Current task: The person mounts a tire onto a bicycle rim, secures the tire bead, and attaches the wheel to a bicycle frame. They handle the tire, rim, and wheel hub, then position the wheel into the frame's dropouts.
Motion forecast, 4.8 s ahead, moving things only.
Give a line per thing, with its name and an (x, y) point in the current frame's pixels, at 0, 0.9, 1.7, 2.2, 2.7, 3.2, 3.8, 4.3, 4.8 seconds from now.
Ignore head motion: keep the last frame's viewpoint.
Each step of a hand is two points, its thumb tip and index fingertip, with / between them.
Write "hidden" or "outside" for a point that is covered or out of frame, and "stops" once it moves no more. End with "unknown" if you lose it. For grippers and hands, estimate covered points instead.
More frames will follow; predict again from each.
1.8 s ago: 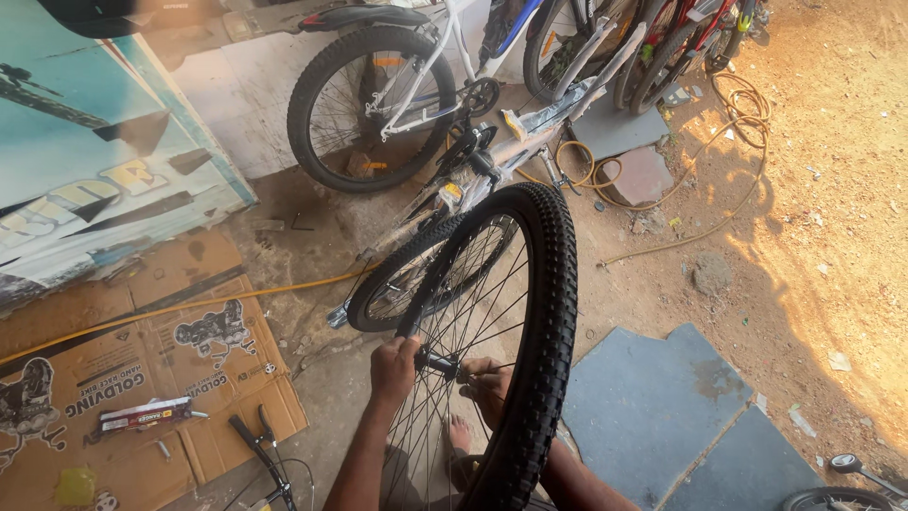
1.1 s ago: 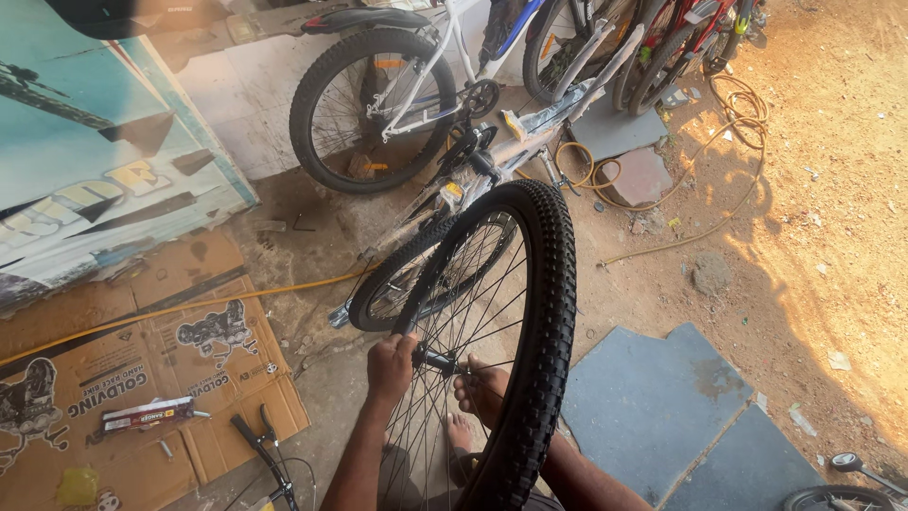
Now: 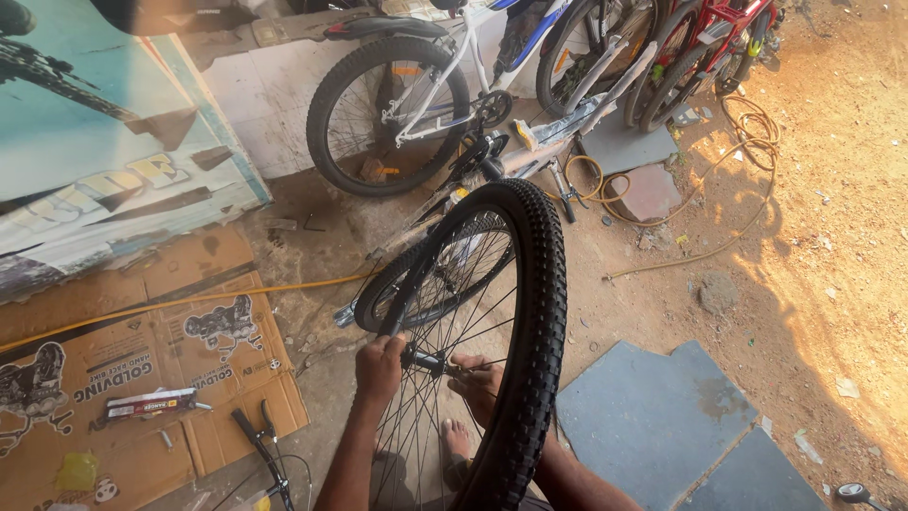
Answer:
bicycle wheel with black knobby tire: (465, 352) (453, 344) (462, 344) (457, 350) (411, 369) (406, 429) (366, 489) (343, 458) (405, 378)
left hand: (399, 335)/(400, 349) (389, 321)/(388, 342) (397, 319)/(395, 341) (396, 327)/(391, 345) (367, 362)/(370, 377) (339, 426)/(344, 443) (300, 493)/(311, 504) (270, 429)/(288, 444) (368, 439)/(391, 466)
right hand: (467, 366)/(461, 362) (462, 357)/(447, 357) (451, 352)/(441, 368) (447, 358)/(445, 382) (426, 379)/(413, 386) (398, 431)/(400, 449) (357, 500)/(367, 504) (409, 362)/(346, 377) (489, 267)/(482, 271)

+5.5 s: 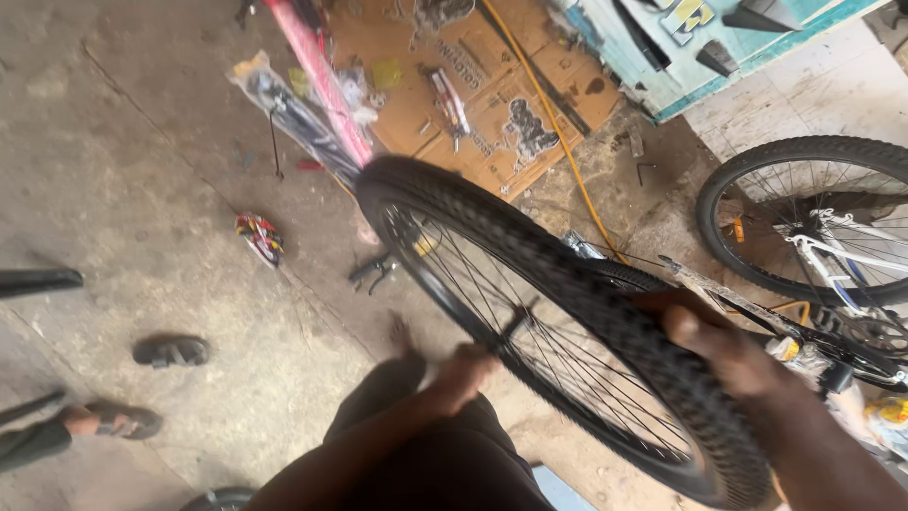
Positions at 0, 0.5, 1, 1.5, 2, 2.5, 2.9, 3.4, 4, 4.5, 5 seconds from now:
bicycle wheel with black knobby tire: (556, 326) (429, 231) (397, 195) (343, 171) (333, 164) (416, 232) (404, 259) (405, 280) (404, 269) stops
thin black mudguard stay rod: hidden hidden hidden hidden hidden (339, 124) (296, 65) (296, 65) (327, 94) (351, 129) (344, 122)
left hand: (494, 364)/(495, 369) (421, 270)/(427, 282) (398, 253)/(399, 261) (373, 234)/(382, 252) (396, 216)/(394, 223) (371, 245)/(393, 253) (376, 241)/(385, 247) (392, 272)/(400, 276) (395, 267)/(401, 268) (394, 268)/(400, 268) (397, 281)/(403, 279)
right hand: (678, 328)/(610, 325) (418, 173)/(430, 218) (372, 138)/(388, 159) (378, 218)/(399, 191) (358, 227)/(385, 200) (426, 170)/(439, 196) (399, 214)/(404, 220) (398, 211)/(405, 219) (416, 208)/(419, 207) (430, 206)/(431, 210) (447, 231)/(444, 240)

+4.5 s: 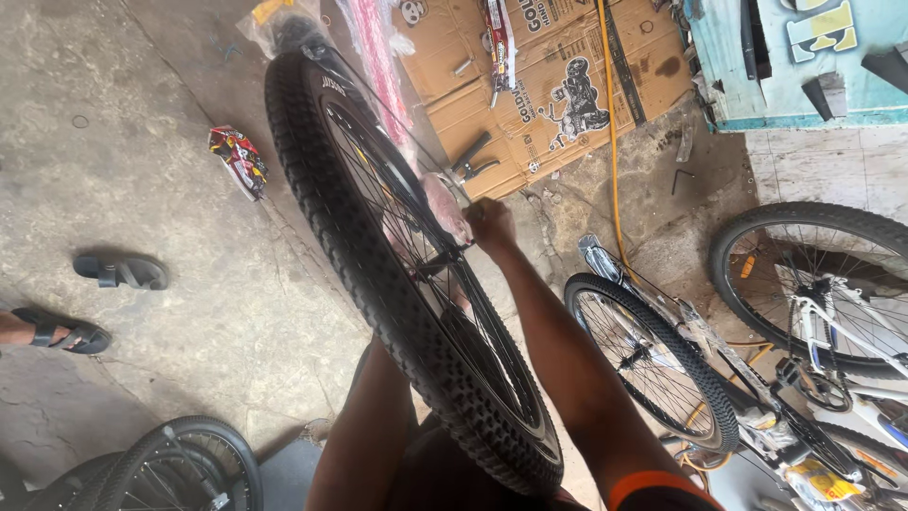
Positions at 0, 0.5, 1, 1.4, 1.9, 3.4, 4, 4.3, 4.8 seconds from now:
bicycle wheel with black knobby tire: (417, 273) (420, 271) (423, 269) (403, 250) (429, 237) (416, 255) (417, 254) (409, 253) (411, 244)
thin black mudguard stay rod: (414, 139) (414, 146) (415, 155) (399, 141) (391, 119) (396, 125) (393, 127) (422, 161) (417, 158)
left hand: (410, 272)/(414, 268) (411, 289)/(415, 281) (396, 274)/(408, 264) (396, 272)/(395, 254) (333, 236)/(349, 252) (393, 246)/(399, 248) (387, 240)/(395, 240) (356, 265)/(366, 260) (392, 274)/(405, 267)
right hand: (466, 208)/(466, 212) (487, 259)/(479, 263) (475, 232)/(480, 250) (467, 211)/(476, 232) (473, 199)/(480, 212) (421, 163)/(416, 173) (428, 156)/(431, 168) (484, 220)/(477, 217) (485, 210)/(477, 215)

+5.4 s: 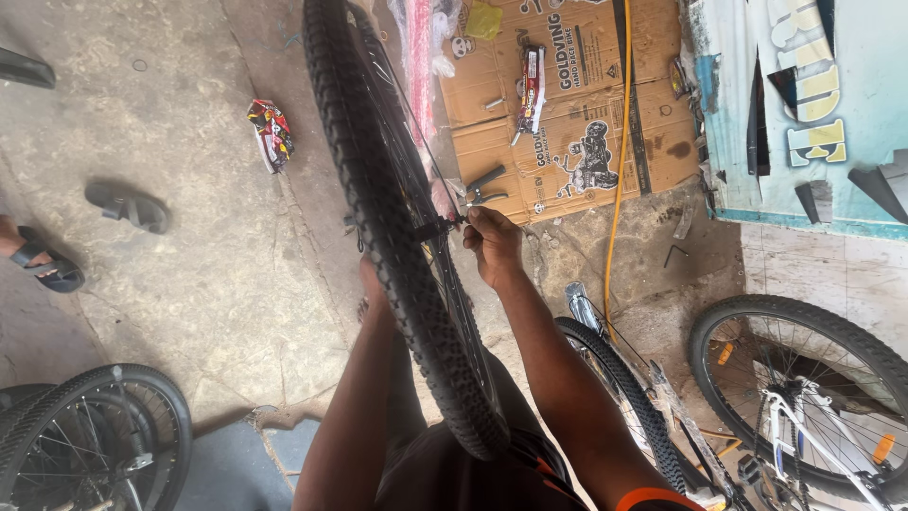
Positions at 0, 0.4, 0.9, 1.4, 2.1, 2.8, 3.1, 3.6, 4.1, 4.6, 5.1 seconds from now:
thin black mudguard stay rod: hidden (358, 206) hidden hidden hidden (356, 214) (355, 215) (355, 214) (350, 199) (344, 179) (335, 152)
left hand: (387, 241)/(398, 240) (383, 240)/(396, 240) (375, 236)/(391, 234) (366, 235)/(387, 227) (369, 239)/(389, 232) (388, 246)/(392, 239) (387, 247)/(391, 242) (389, 247)/(391, 241) (387, 249)/(387, 238) (390, 242)/(395, 232) (348, 246)/(378, 292)
right hand: (474, 211)/(472, 211) (474, 202)/(472, 203) (460, 205)/(457, 205) (464, 206)/(459, 206) (461, 211)/(457, 204) (463, 214)/(457, 206) (451, 190)/(463, 212) (465, 196)/(457, 192) (454, 196)/(451, 190) (442, 200)/(444, 190) (468, 439)/(467, 444)

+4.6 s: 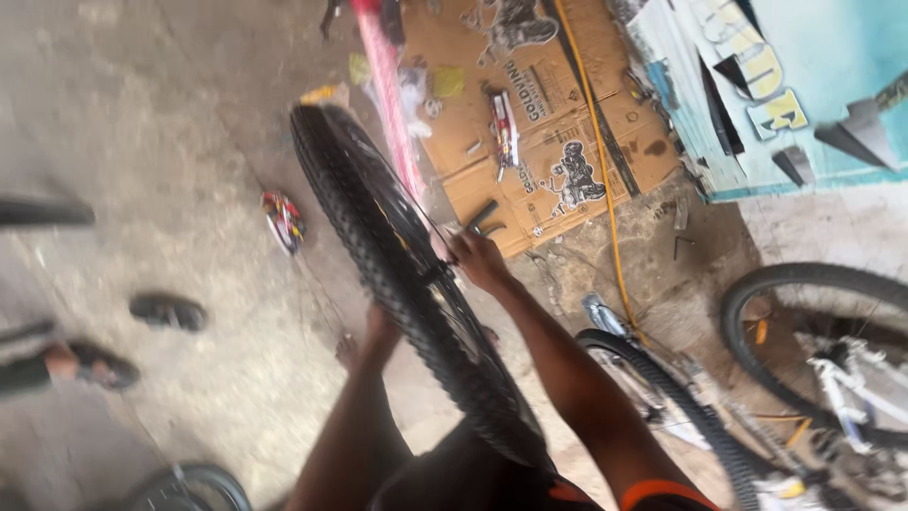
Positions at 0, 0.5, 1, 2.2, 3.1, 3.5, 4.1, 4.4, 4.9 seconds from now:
bicycle wheel with black knobby tire: (414, 281) (408, 273) (425, 285) (384, 301) (404, 303) (401, 308) (423, 292) stops
thin black mudguard stay rod: (349, 245) (337, 224) (354, 247) hidden (339, 193) (351, 198) stops
left hand: (401, 292)/(404, 282) (362, 302)/(396, 337) (378, 307)/(391, 324) (368, 280)/(368, 271) (377, 276)/(375, 267) (390, 267)/(390, 259) (387, 271)/(390, 262) (388, 271)/(392, 264) (387, 271)/(379, 264)
right hand: (439, 244)/(439, 235) (492, 443)/(493, 449) (363, 341)/(376, 324) (473, 409)/(475, 424) (521, 377)/(518, 385) (512, 381)/(516, 388) (394, 298)/(402, 303) (397, 295)/(404, 300) (400, 304)/(408, 297)

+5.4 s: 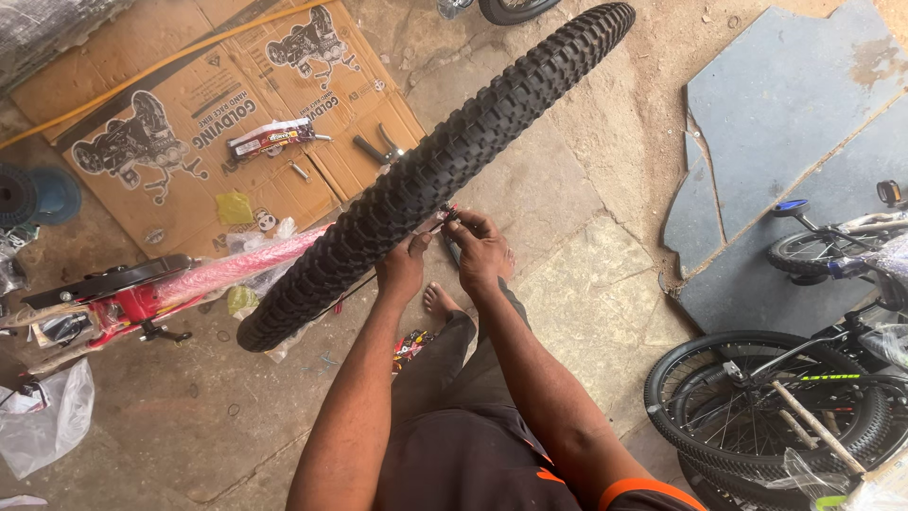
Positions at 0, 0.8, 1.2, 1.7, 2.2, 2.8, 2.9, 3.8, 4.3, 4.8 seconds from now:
thin black mudguard stay rod: (360, 284) (427, 236) (427, 235) (425, 233) (357, 287) hidden hidden hidden (399, 248) (362, 273)
left hand: (428, 235)/(423, 238) (427, 237)/(415, 229) (424, 238)/(411, 233) (422, 237)/(413, 237) (422, 237)/(411, 235) (421, 238)/(412, 232) (420, 237)/(413, 235) (425, 235)/(414, 231) (408, 258)/(395, 248) (392, 363)/(392, 368)
right hand: (455, 224)/(459, 213) (454, 228)/(458, 217) (460, 215)/(444, 228) (448, 227)/(452, 211) (460, 215)/(442, 231) (466, 208)/(455, 199) (468, 201)/(465, 194) (446, 213)/(454, 209) (453, 208)/(453, 205) (373, 311)/(378, 326)

